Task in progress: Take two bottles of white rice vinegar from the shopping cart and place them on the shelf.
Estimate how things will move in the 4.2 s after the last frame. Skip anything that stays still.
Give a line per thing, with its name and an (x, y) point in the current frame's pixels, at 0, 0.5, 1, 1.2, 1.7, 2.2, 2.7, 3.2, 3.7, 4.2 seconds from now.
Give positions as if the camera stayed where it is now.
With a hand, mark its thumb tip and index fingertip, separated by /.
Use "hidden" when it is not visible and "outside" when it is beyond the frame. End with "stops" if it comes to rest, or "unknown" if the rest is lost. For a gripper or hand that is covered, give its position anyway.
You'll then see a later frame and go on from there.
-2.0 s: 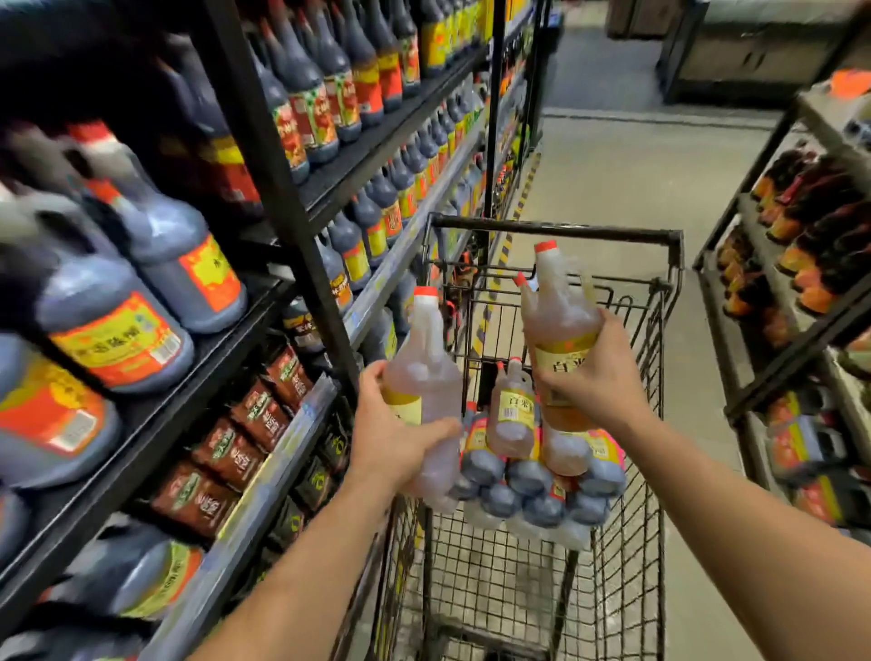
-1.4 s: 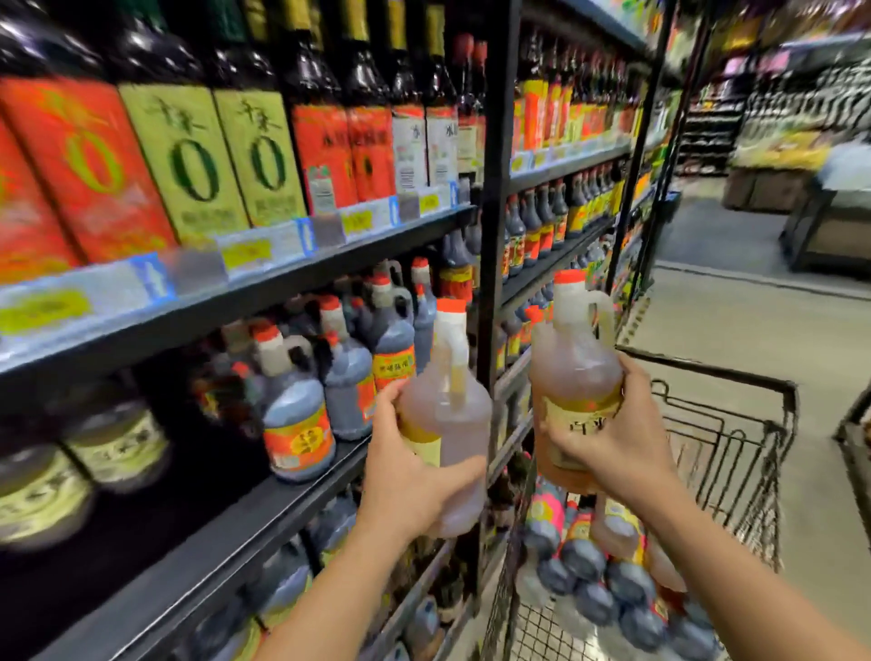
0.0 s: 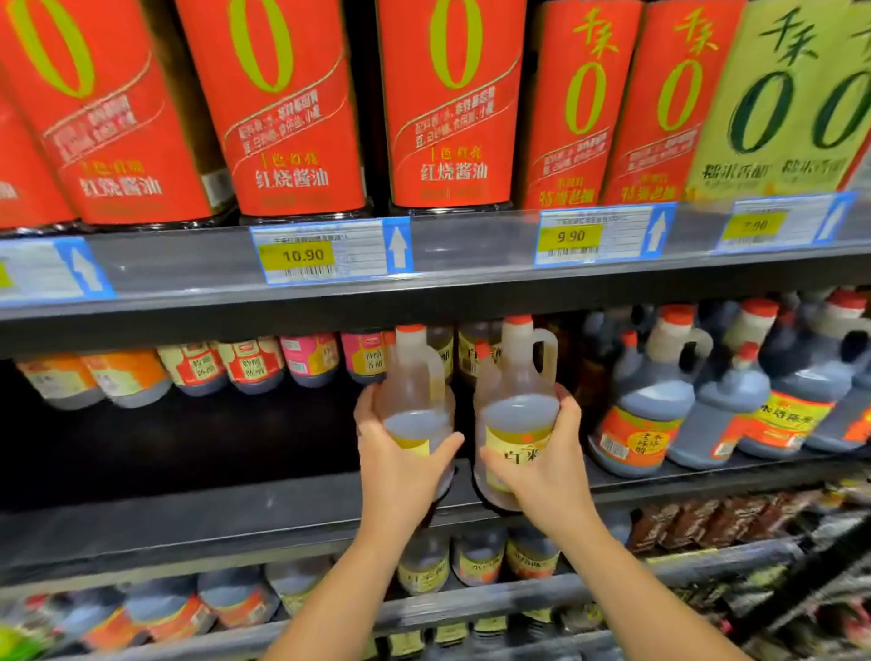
white rice vinegar bottle with yellow label: (414, 416) (450, 375) (459, 362) (459, 360) (443, 366) (452, 393) stops
white rice vinegar bottle with yellow label: (517, 416) (508, 386) (503, 378) (503, 375) stops
left hand: (462, 436)/(380, 376) (453, 427)/(396, 371) (477, 392)/(398, 354) (481, 382)/(396, 353) (471, 405)/(393, 359) (585, 484)/(545, 432) outside outside outside outside
right hand: (477, 450)/(542, 381) (479, 415)/(533, 350) (474, 403)/(530, 342) (476, 403)/(531, 341) (469, 407)/(535, 344) (623, 447)/(650, 408) outside outside outside outside

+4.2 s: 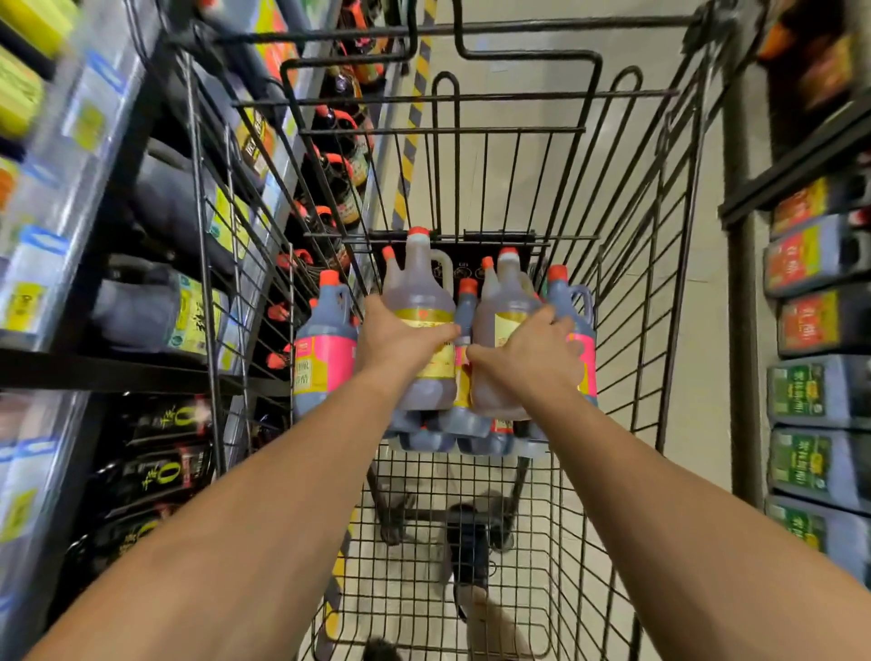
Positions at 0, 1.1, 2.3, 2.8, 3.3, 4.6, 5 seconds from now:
white rice vinegar bottle with yellow label: (419, 327) outside hidden hidden hidden hidden hidden
white rice vinegar bottle with yellow label: (506, 338) (383, 468) hidden hidden hidden hidden hidden
left hand: (460, 326)/(395, 302) outside unknown
right hand: (463, 345)/(545, 314) (297, 558)/(434, 340) unknown

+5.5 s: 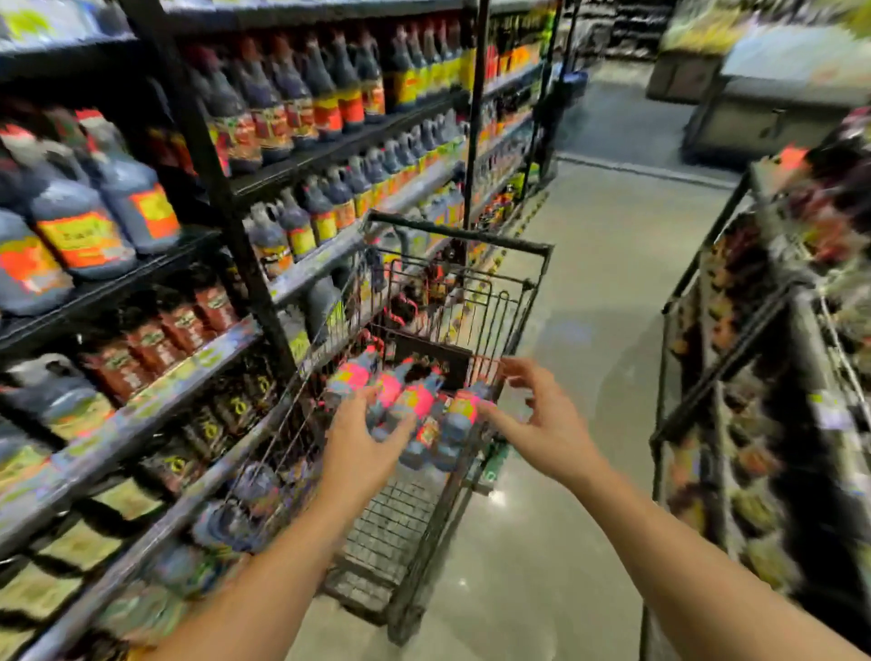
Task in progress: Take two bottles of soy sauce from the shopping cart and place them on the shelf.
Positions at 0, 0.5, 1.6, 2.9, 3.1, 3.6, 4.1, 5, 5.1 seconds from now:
black wire shopping cart: (415, 409) (415, 409) (418, 385) (335, 509) (311, 546) (241, 630) outside (222, 660) outside
left hand: (411, 415)/(386, 397) (487, 388)/(465, 375) (474, 414)/(463, 446) (393, 579)/(386, 601) (363, 647)/outside outside outside outside outside
right hand: (479, 406)/(500, 363) (536, 355)/(549, 322) (500, 365)/(493, 370) (441, 497)/(452, 484) (418, 549)/(428, 527) outside/(360, 627) outside outside outside

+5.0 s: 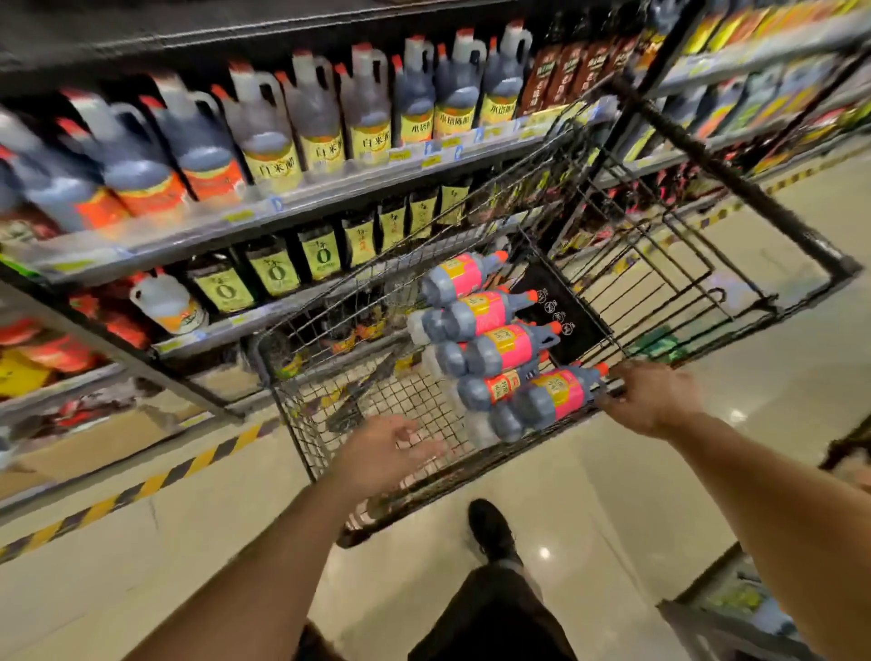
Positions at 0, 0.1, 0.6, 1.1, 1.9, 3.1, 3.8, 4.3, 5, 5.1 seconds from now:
dark soy sauce bottle with pink label: (483, 312) (483, 312) (483, 312) (483, 312) (483, 312) (486, 323) (494, 296) (426, 129) outside outside
dark soy sauce bottle with pink label: (508, 348) (508, 348) (508, 348) (508, 348) (508, 348) (522, 348) (552, 331) (516, 197) outside outside
left hand: (449, 439)/(424, 427) (399, 448)/(386, 432) (313, 361)/(312, 339) (385, 264)/(393, 246) (471, 287)/(478, 265) (484, 332)/(496, 286) (510, 308)/(507, 262) (424, 145)/(420, 43) outside outside
right hand: (594, 394)/(606, 374) (572, 413)/(587, 397) (469, 351)/(498, 343) (483, 296)/(520, 298) (502, 302)/(533, 323) (518, 308)/(547, 337) (530, 294)/(583, 298) (446, 156)/(523, 142) outside outside

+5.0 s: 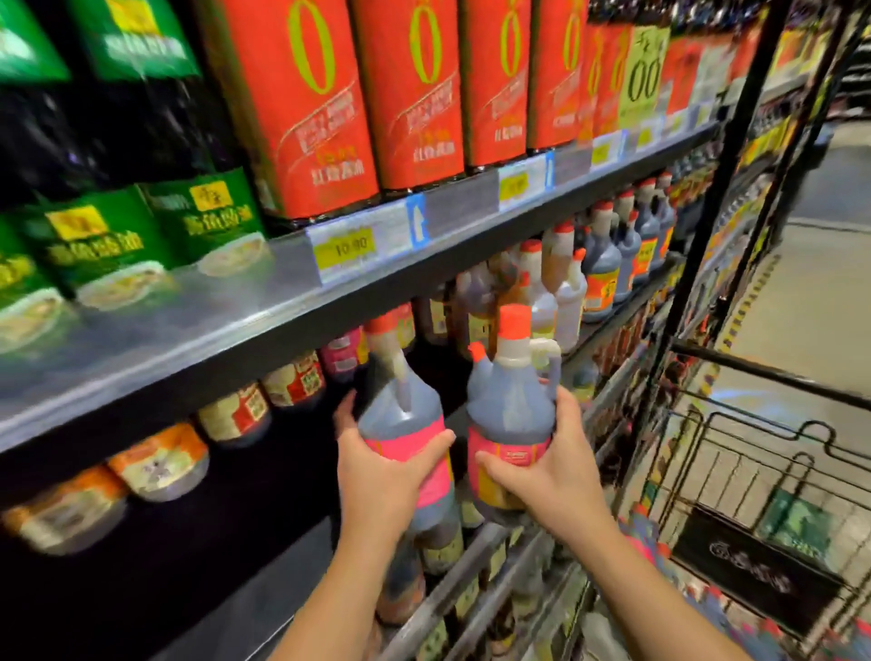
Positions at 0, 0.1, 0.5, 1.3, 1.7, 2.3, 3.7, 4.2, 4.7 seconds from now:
dark soy sauce bottle with pink label: (406, 433) (385, 434) (370, 402) (364, 363) (371, 349) (377, 352) hidden hidden hidden
dark soy sauce bottle with pink label: (512, 423) (487, 411) (450, 372) (424, 334) (418, 327) (423, 328) hidden hidden hidden
dark soy sauce bottle with pink label: (642, 538) (642, 538) hidden hidden hidden hidden (649, 536) (629, 544) (625, 547)
dark soy sauce bottle with pink label: hidden hidden hidden hidden hidden hidden (861, 649) outside outside
left hand: (454, 437)/(369, 392) (428, 426)/(342, 387) (413, 402)/(329, 370) (393, 380)/(324, 366) (403, 358)/(331, 361) (415, 387)/(350, 370) (683, 568)/(655, 549) (662, 573)/(622, 514) (653, 579)/(610, 519)
right hand: (474, 452)/(524, 389) (454, 439)/(500, 379) (425, 401)/(462, 345) (430, 361)/(445, 314) (419, 349)/(444, 307) (429, 350)/(452, 315) (810, 647)/outside outside outside

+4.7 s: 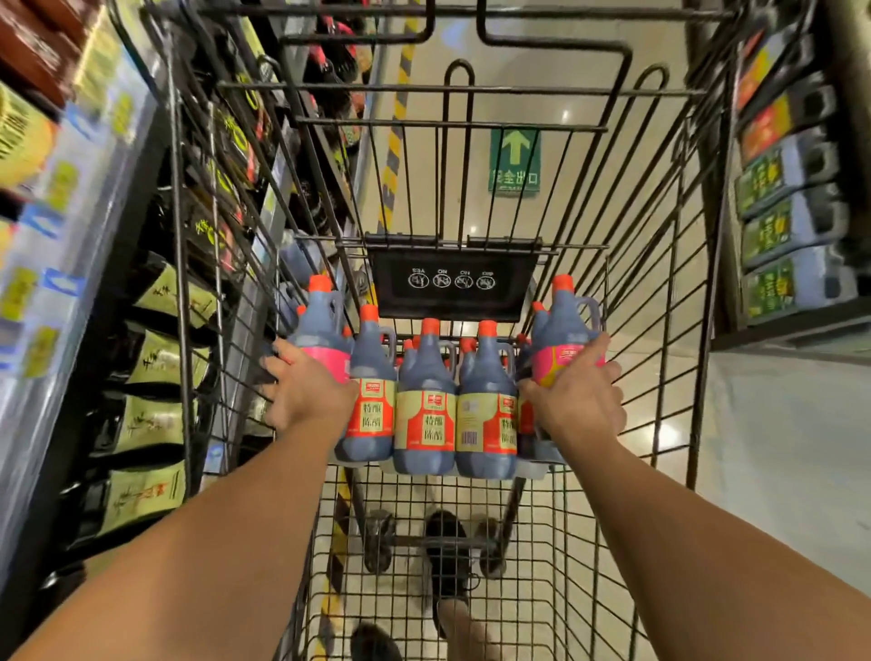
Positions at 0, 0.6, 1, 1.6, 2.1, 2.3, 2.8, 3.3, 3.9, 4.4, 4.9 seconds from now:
dark soy sauce bottle with pink label: (321, 354) (336, 378) (193, 459) hidden hidden hidden hidden hidden hidden hidden hidden
dark soy sauce bottle with pink label: (563, 354) (549, 371) (528, 470) hidden hidden hidden hidden hidden hidden hidden hidden
left hand: (357, 383)/(276, 342) (380, 406)/(298, 364) (322, 470)/(146, 380) unknown
right hand: (523, 383)/(602, 331) (506, 397)/(590, 336) (454, 483)/(592, 356) unknown

